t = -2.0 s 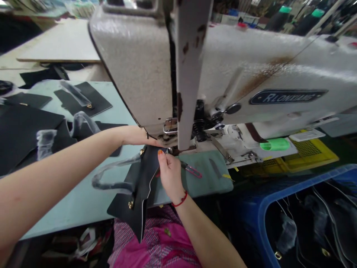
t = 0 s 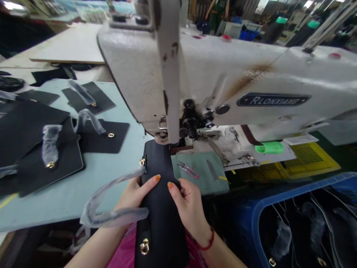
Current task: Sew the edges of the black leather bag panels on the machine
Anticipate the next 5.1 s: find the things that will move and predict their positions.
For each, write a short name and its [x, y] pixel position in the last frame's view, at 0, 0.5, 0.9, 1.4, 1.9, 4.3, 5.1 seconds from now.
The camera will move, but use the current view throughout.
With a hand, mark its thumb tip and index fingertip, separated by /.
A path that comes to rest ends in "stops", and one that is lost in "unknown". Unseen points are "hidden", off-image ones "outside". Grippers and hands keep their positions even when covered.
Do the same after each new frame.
black leather bag panel with plastic-wrapped handle: [160, 203] [159, 192] [157, 185] [156, 167] [152, 156] hidden hidden
left hand: [160, 175]/[158, 171] [159, 167]/[158, 163] [160, 157]/[159, 153] [159, 146]/[159, 142] [157, 140]/[157, 133] unknown
right hand: [170, 184]/[175, 198] [168, 176]/[175, 188] [166, 165]/[172, 177] [165, 153]/[166, 164] [165, 149]/[171, 163] [165, 153]/[158, 161] [164, 168]/[160, 171]

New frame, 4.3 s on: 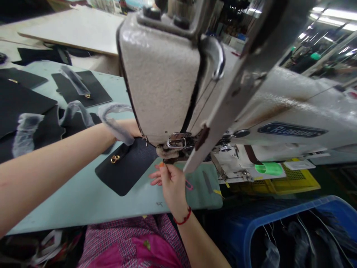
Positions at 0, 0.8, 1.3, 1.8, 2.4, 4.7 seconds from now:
right hand: [162, 163]/[153, 170] [158, 176]/[152, 179] [163, 162]/[153, 176] [158, 165]/[162, 180] [158, 164]/[167, 180] [173, 158]/[175, 165]

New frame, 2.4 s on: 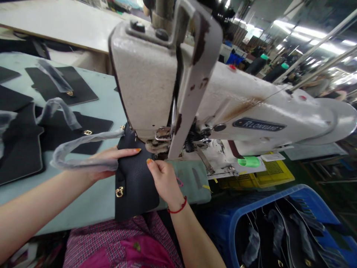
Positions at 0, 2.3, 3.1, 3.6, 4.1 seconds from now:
black leather bag panel with plastic-wrapped handle: [138, 160] [139, 161] [139, 160] [137, 152] [131, 151]
left hand: [140, 153]/[144, 152] [148, 173]/[147, 162] [144, 155]/[145, 149] [141, 141]/[145, 134] unknown
right hand: [148, 160]/[157, 176] [163, 154]/[165, 161] [162, 156]/[160, 166] [157, 158]/[152, 168] [153, 167]/[150, 177]

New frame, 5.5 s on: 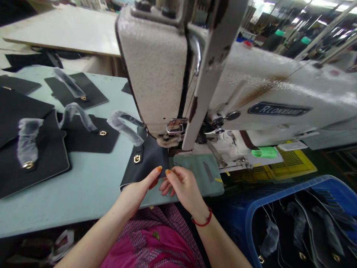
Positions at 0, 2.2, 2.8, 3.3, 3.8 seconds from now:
black leather bag panel with plastic-wrapped handle: [148, 153] hidden [124, 145] [118, 147] [120, 173]
right hand: [168, 170]/[165, 181] [167, 180]/[166, 188] [172, 165]/[165, 169] [157, 153]/[160, 169] [164, 154]/[172, 167]

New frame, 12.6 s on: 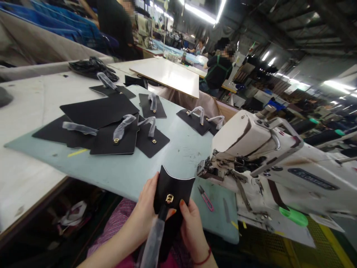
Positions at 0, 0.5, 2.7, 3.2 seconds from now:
black leather bag panel with plastic-wrapped handle: [166, 220] [151, 222] [162, 206] [173, 196]
left hand: [170, 204]/[157, 171] [142, 180]/[145, 188] [127, 222]/[135, 211] [171, 201]/[182, 199]
right hand: [180, 202]/[176, 192] [173, 199]/[169, 200] [211, 211]/[199, 211] [190, 207]/[185, 203]

